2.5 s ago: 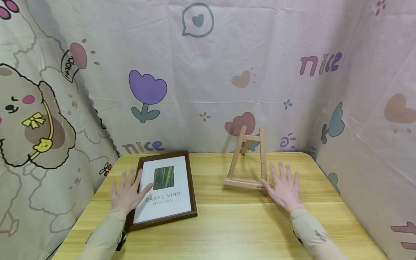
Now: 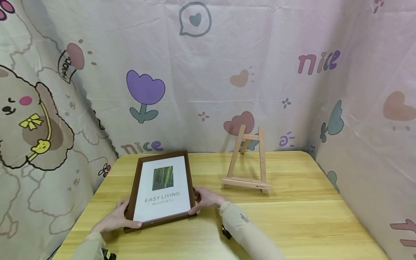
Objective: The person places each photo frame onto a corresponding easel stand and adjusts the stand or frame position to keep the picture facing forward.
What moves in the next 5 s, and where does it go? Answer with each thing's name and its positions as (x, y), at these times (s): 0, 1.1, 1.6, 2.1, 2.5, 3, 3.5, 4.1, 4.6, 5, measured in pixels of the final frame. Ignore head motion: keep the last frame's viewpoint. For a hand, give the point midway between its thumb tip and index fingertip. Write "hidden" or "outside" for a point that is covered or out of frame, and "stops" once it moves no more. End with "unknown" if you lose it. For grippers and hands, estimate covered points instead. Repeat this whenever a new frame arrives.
brown wooden photo frame: (162, 189) (163, 189) (163, 186) (162, 184) (162, 183) (162, 180) (163, 176) (164, 169) (166, 164) (170, 160)
left hand: (129, 211) (128, 213) (128, 211) (128, 210) (128, 210) (129, 208) (131, 203) (131, 200) (134, 196) (138, 193)
right hand: (185, 206) (186, 202) (188, 200) (188, 198) (187, 197) (188, 196) (189, 193) (191, 189) (195, 185) (199, 183)

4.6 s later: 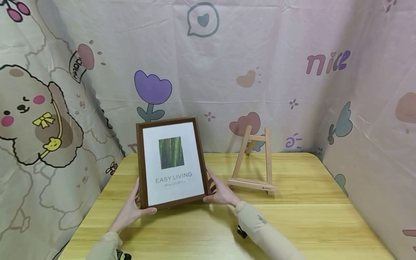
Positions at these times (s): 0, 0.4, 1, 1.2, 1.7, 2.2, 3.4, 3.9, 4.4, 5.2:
brown wooden photo frame: (172, 163) (176, 159) (186, 154) (189, 151) (198, 146) (206, 143) (229, 139) (237, 136) (246, 137) (256, 139)
left hand: (140, 194) (144, 191) (155, 185) (159, 183) (168, 177) (175, 174) (197, 166) (205, 163) (213, 162) (223, 163)
right hand: (200, 184) (204, 183) (214, 180) (218, 178) (227, 175) (235, 174) (257, 171) (264, 170) (272, 169) (280, 171)

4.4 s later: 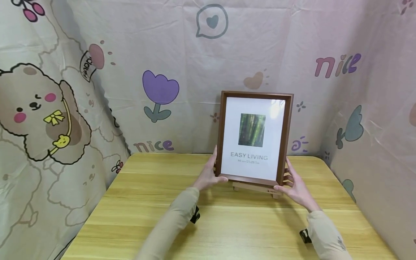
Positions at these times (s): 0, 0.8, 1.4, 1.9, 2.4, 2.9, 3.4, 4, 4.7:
brown wooden photo frame: (252, 139) (263, 141) (263, 143) (263, 144) (263, 144) (264, 144) (263, 143) (263, 144) (259, 143)
left hand: (218, 163) (228, 164) (229, 165) (228, 170) stops
right hand: (278, 172) (286, 174) (287, 177) (283, 178) (282, 178) (283, 178) (283, 179) (283, 178) (280, 177)

